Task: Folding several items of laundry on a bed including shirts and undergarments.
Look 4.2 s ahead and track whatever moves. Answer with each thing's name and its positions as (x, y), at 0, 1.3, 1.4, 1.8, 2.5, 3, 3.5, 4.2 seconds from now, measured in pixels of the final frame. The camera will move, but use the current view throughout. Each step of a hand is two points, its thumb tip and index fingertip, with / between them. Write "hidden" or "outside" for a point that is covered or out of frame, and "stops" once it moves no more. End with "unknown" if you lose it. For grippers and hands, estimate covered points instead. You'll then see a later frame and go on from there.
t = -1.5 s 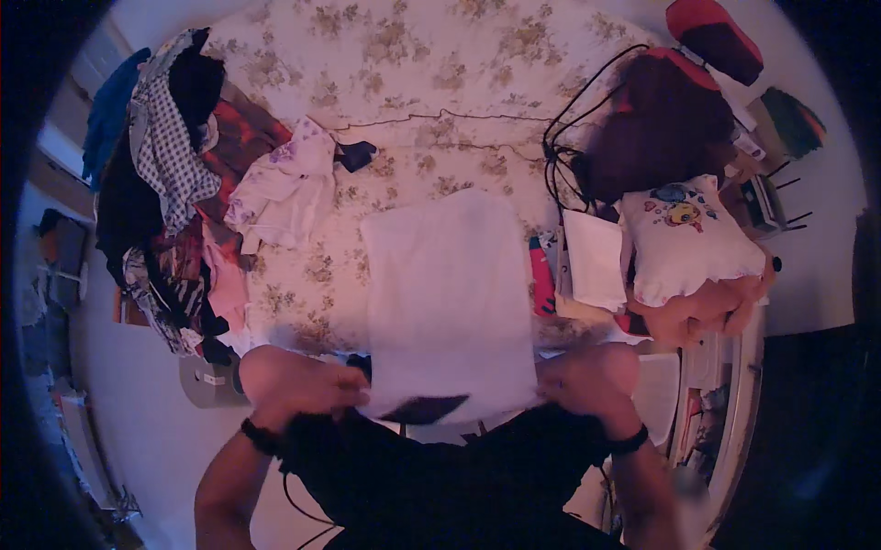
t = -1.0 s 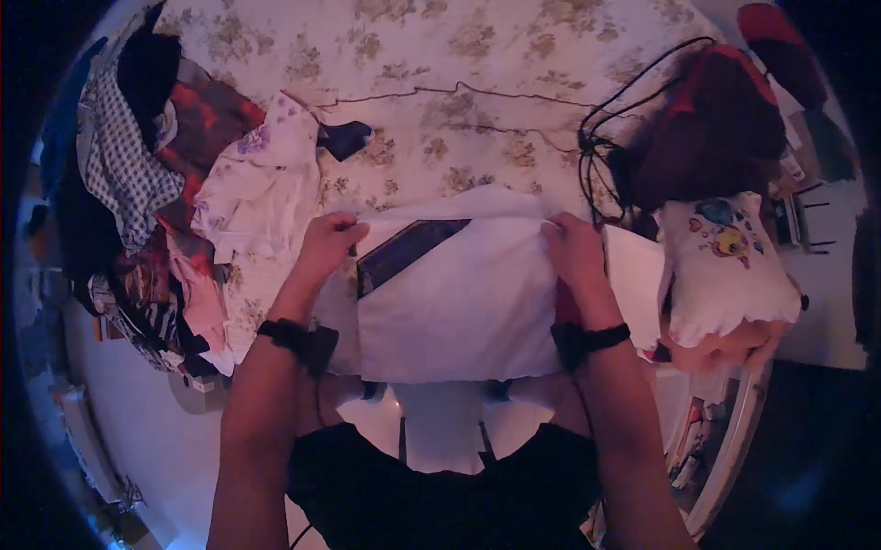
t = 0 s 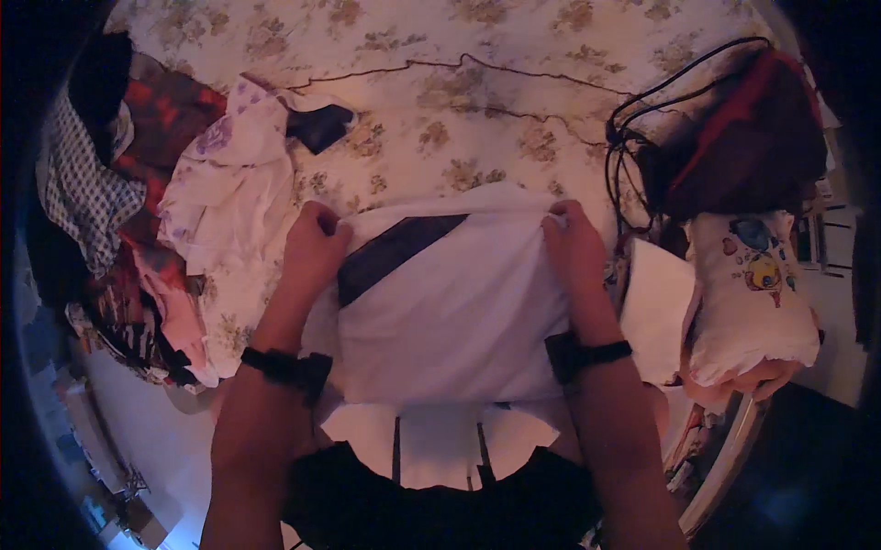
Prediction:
white cloth with dark diagonal stripe: (447, 300) (446, 297) (444, 299) (442, 294) (444, 295) (435, 310) (455, 472) outside
left hand: (346, 224)/(333, 220) (319, 237)/(311, 226) (315, 241)/(307, 232) (336, 235)/(330, 210) (338, 218)/(328, 214) (288, 249)/(281, 244) (231, 401)/(211, 390) (167, 516)/(147, 498)
right hand: (549, 221)/(560, 208) (551, 220)/(553, 201) (549, 223)/(553, 208) (555, 216)/(557, 206) (540, 204)/(552, 192) (602, 266)/(613, 258) (664, 436)/(682, 437) (631, 534)/(658, 533)

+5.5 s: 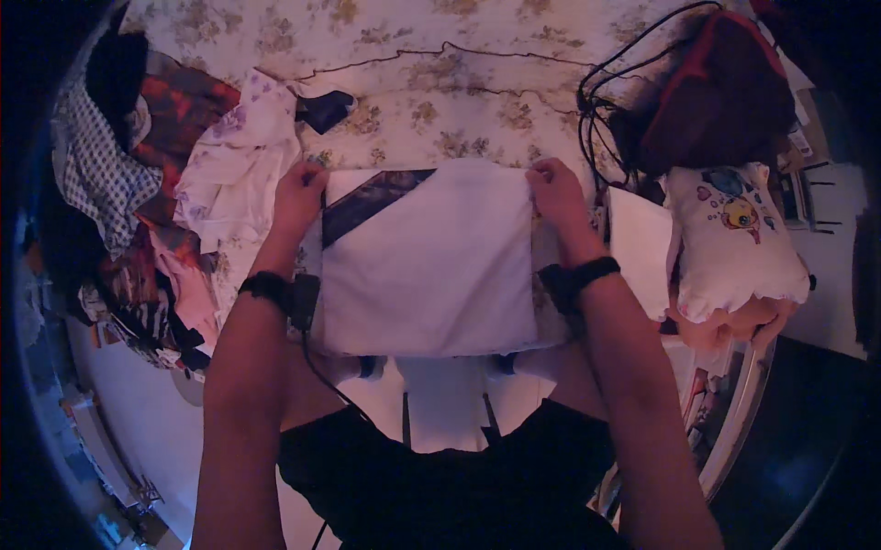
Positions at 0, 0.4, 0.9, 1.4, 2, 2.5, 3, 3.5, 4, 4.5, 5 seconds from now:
white cloth with dark diagonal stripe: (428, 258) (424, 265) (423, 257) (427, 298) (421, 270) (421, 268) (419, 251) (421, 258) (423, 257) (404, 262) (373, 266)
left hand: (325, 173)/(319, 175) (374, 354)/(373, 331) (341, 333)/(345, 323) (333, 343)/(330, 334) (328, 252)/(312, 246) (333, 250)/(312, 248) (323, 239)/(310, 232) (321, 292)/(320, 274) (338, 267)/(336, 260) (333, 268)/(332, 262) (332, 243)/(345, 256)
right hand: (530, 175)/(537, 170) (489, 345)/(483, 324) (509, 326)/(503, 315) (522, 340)/(521, 327) (505, 217)/(510, 204) (506, 230)/(522, 215) (504, 225)/(506, 219) (534, 257)/(533, 236) (510, 243)/(524, 235) (479, 241)/(487, 221) (331, 303)/(329, 277)

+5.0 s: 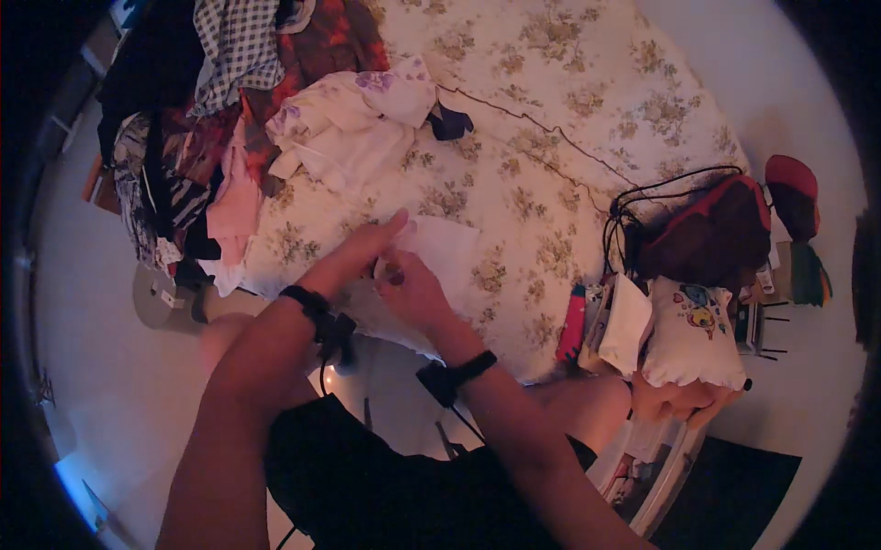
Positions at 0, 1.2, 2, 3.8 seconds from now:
white cloth with dark diagonal stripe: (440, 261) (625, 313) (619, 322) (619, 322)
white cloth with purple flowers: (350, 121) (350, 121) (354, 125) (428, 246)
left hand: (403, 228)/(399, 246) (478, 255)/(471, 250) (319, 138)/(300, 129) (378, 255)/(374, 237)
right hand: (386, 277)/(391, 255) (625, 336)/(613, 325) (480, 364)/(482, 357) (488, 363)/(480, 356)

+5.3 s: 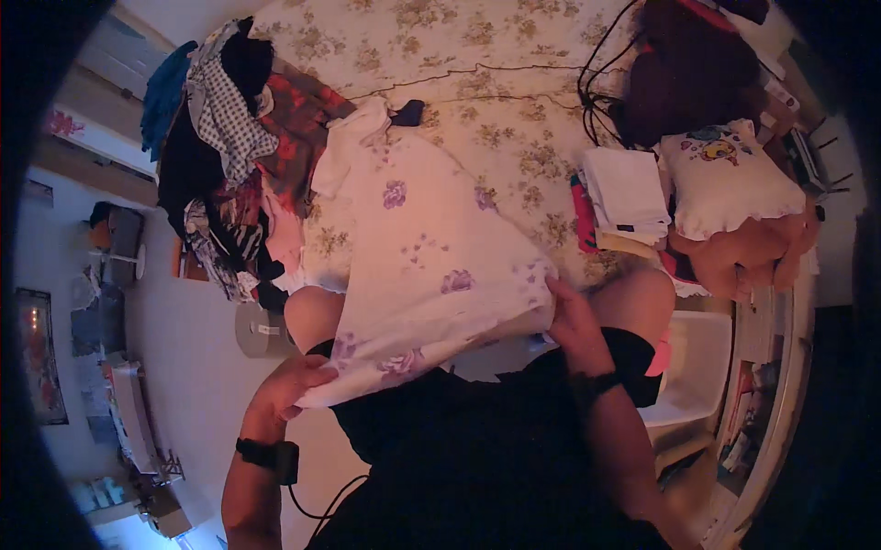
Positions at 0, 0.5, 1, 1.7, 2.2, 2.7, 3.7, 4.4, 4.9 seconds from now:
white cloth with purple flowers: (429, 268) (426, 290) (416, 289) (430, 277) (427, 351) (419, 82) (469, 200) (470, 231) (467, 228)
left hand: (336, 379)/(340, 382) (347, 438)/(350, 422) (321, 391)/(335, 367) (339, 344)/(341, 330) (193, 412)/(194, 370) outside (348, 301)/(358, 296) (329, 335)/(336, 312) (322, 307)/(323, 302)
right hand: (551, 276)/(528, 269) (542, 289)/(529, 278) (527, 299)/(505, 288) (522, 334)/(513, 314) (697, 344)/(702, 294) outside (613, 252)/(604, 250) (604, 339)/(596, 311) (608, 305)/(615, 303)

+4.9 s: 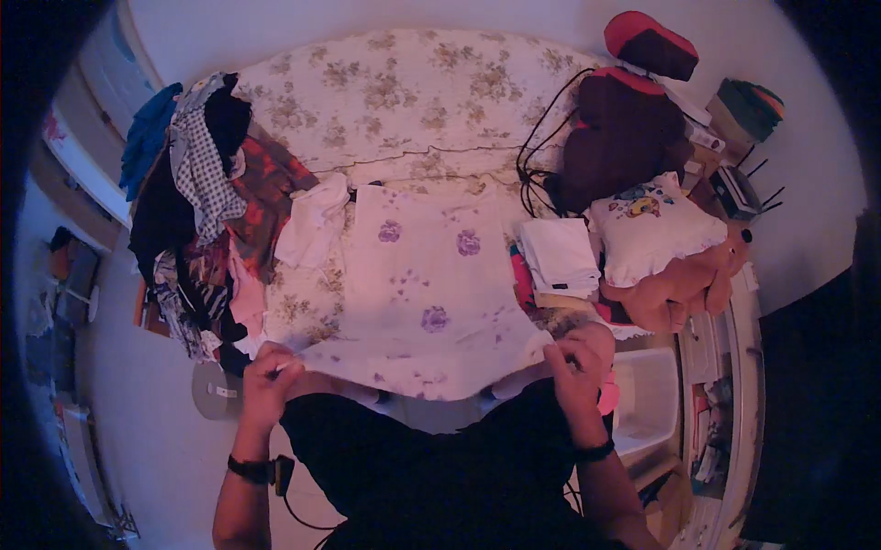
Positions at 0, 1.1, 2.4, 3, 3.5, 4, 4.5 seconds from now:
white cloth with purple flowers: (427, 296) (422, 290) (417, 287) (410, 189) (417, 319) (410, 288) (411, 293)
left hand: (298, 365)/(298, 361) (323, 288)/(324, 294) (344, 244)/(340, 240) (271, 216)/(274, 221) (342, 386)/(345, 380) (327, 287)/(324, 290) (338, 276)/(329, 274)
right hand: (551, 351)/(556, 348) (537, 281)/(539, 287) (498, 244)/(501, 239) (558, 193)/(555, 187) (520, 363)/(512, 356) (503, 271)/(501, 264) (491, 255)/(492, 249)

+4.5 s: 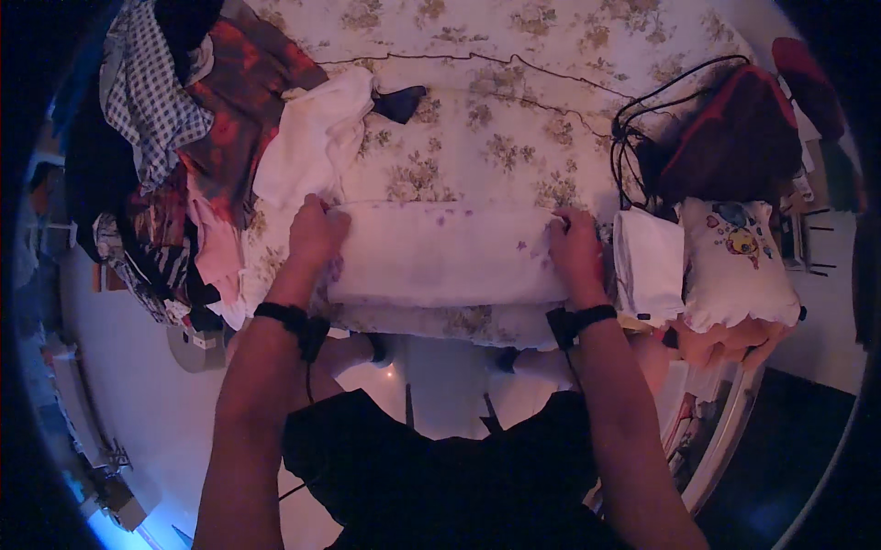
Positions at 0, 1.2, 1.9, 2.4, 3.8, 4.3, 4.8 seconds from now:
white cloth with purple flowers: (443, 256) (454, 252) (498, 259) (494, 256) (481, 250) (440, 240) (483, 238)
left hand: (342, 219)/(329, 210) (365, 236)/(354, 225) (460, 241)/(438, 231) (446, 233)/(432, 230) (429, 279)/(407, 250) (417, 241)/(424, 247) (473, 238)/(475, 247)
right hand: (557, 223)/(559, 213) (408, 272)/(420, 242) (525, 288)/(509, 274) (490, 269)/(483, 257) (538, 271)/(540, 259) (408, 296)/(413, 272) (469, 279)/(487, 258)

